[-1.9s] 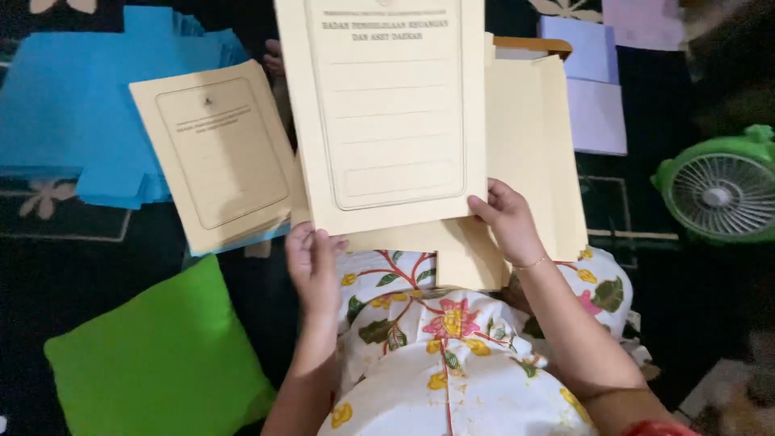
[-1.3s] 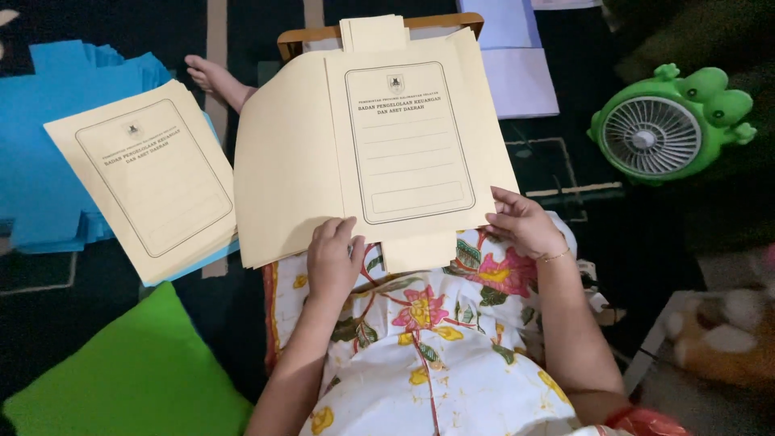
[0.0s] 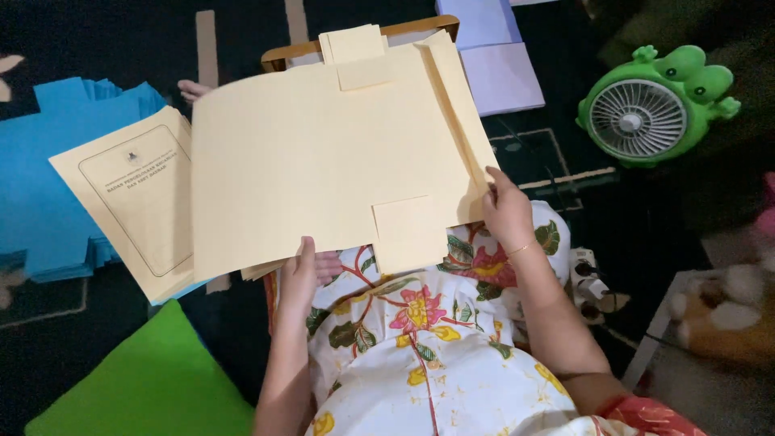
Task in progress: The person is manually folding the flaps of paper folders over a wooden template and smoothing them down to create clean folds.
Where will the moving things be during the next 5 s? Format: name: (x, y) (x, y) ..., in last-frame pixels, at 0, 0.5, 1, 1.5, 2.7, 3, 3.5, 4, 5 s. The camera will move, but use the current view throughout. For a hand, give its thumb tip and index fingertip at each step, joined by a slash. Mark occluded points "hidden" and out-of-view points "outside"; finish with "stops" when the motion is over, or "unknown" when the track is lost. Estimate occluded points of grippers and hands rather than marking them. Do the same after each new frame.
cream paper folder with printed cover: (339, 163) (356, 163) (360, 165) (354, 164) (361, 161) (359, 159) (356, 163) (354, 166) (361, 162)
left hand: (305, 238)/(336, 255) (376, 172)/(353, 141) (375, 171)/(344, 146) stops
right hand: (488, 196)/(488, 170) (491, 195)/(478, 171) (413, 123)/(424, 99) (414, 66)/(436, 50) (388, 252)/(390, 199) (367, 250)/(362, 209) (393, 110)/(409, 83) (413, 79)/(440, 61) (383, 243)/(383, 202)

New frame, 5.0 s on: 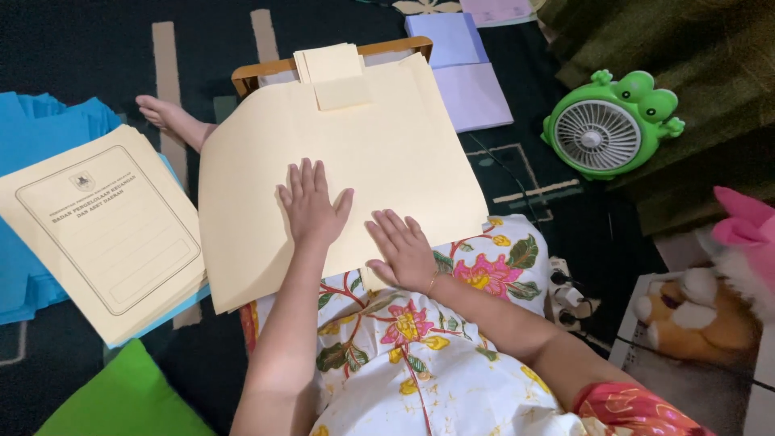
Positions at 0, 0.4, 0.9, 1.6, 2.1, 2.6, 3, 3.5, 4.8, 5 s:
left hand: (350, 190)/(319, 167) (350, 189)/(320, 167) (353, 192)/(322, 169) (350, 191)/(319, 169) (351, 190)/(320, 169) (350, 190)/(320, 168) (354, 191)/(323, 170) (351, 194)/(321, 171) (365, 188)/(343, 153) (386, 155)/(361, 128)
right hand: (368, 264)/(366, 222) (367, 240)/(376, 200) (379, 96)/(398, 71) (409, 188)/(430, 157) (376, 247)/(385, 206) (365, 240)/(371, 201) (383, 114)/(392, 85) (402, 154)/(418, 122) (413, 187)/(428, 158) (413, 189)/(429, 161)

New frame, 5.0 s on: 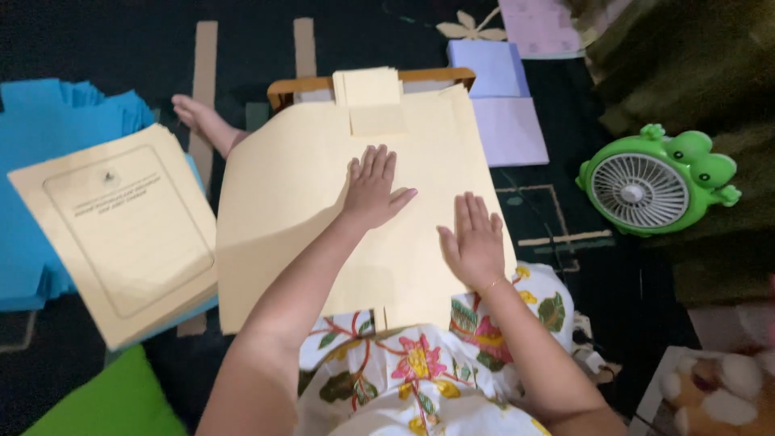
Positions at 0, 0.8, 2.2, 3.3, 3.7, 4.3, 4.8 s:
left hand: (415, 189)/(392, 157) (373, 103)/(344, 79) (432, 168)/(411, 133) (366, 158)/(332, 133) (385, 264)/(347, 230) (426, 225)/(406, 194) (421, 123)/(406, 96)

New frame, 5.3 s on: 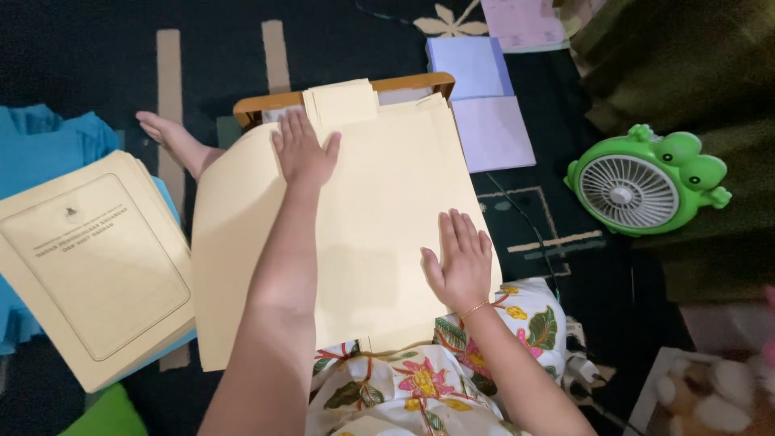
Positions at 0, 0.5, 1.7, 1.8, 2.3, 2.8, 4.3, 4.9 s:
cream paper folder with printed cover: (345, 230) (338, 284) (339, 244) (337, 238) (326, 254) (325, 307) (314, 272) (262, 328)
left hand: (339, 134)/(301, 113) (352, 235)/(315, 209) (395, 163)/(386, 125) (382, 150)/(369, 114) (336, 150)/(303, 127) (354, 270)/(316, 238) (347, 217)/(310, 188) (346, 283)/(311, 249)
right hand: (423, 251)/(441, 216) (422, 249)/(438, 216) (424, 252)/(442, 218) (424, 251)/(442, 218) (422, 250)/(441, 216) (420, 248)/(438, 217) (421, 251)/(439, 216) (427, 235)/(441, 201)

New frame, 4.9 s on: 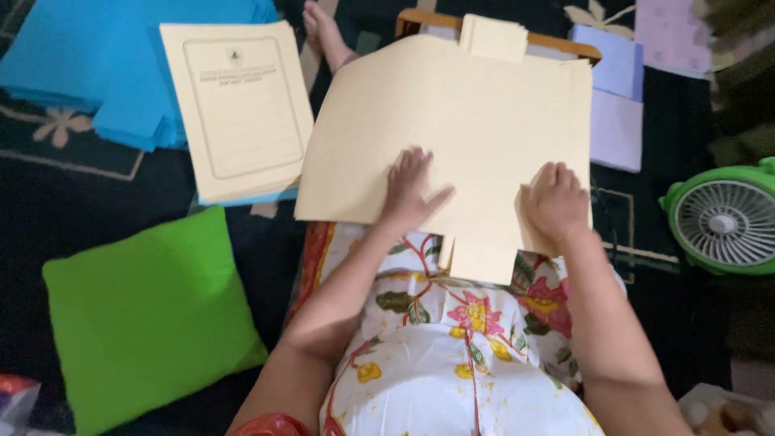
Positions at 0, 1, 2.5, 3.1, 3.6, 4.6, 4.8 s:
cream paper folder with printed cover: (446, 148) (420, 132) (420, 132) (420, 132) (420, 132) hidden hidden
cream paper folder with printed cover: (239, 109) (244, 106) (511, 151) (513, 145) (452, 127) (473, 150) (475, 152)
left hand: (455, 192)/(431, 155) (208, 186)/(188, 184) (440, 236)/(425, 208) (426, 213)/(422, 206) (392, 207)/(397, 219) (443, 183)/(430, 170) (484, 172)/(469, 132)
right hand: (527, 189)/(550, 165) (301, 184)/(310, 156) (546, 247)/(553, 213) (525, 229)/(570, 214) (545, 232)/(566, 214) (573, 234)/(582, 212) (573, 235)/(583, 211)

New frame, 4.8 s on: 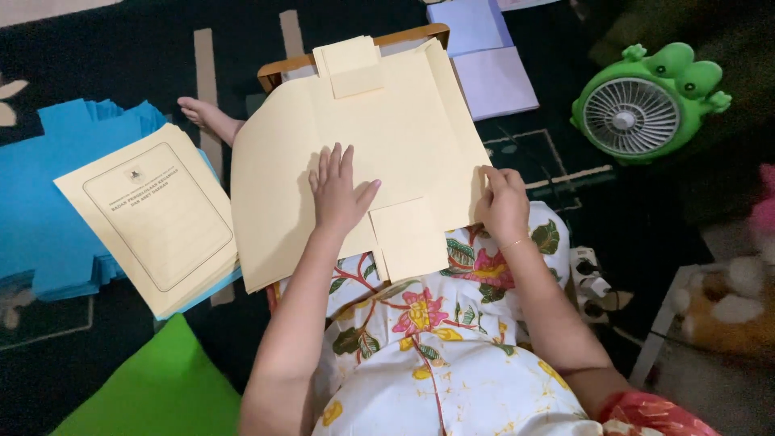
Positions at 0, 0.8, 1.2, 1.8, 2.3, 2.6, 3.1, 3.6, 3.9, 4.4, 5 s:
right hand: (488, 196)/(486, 171) (388, 88)/(403, 66) (398, 76)/(424, 56) (430, 206)/(442, 167) (380, 254)/(380, 210) (375, 247)/(370, 211) (389, 95)/(402, 71) (406, 93)/(433, 74) (431, 164)/(459, 138) (384, 230)/(396, 193) (389, 165)/(405, 132)

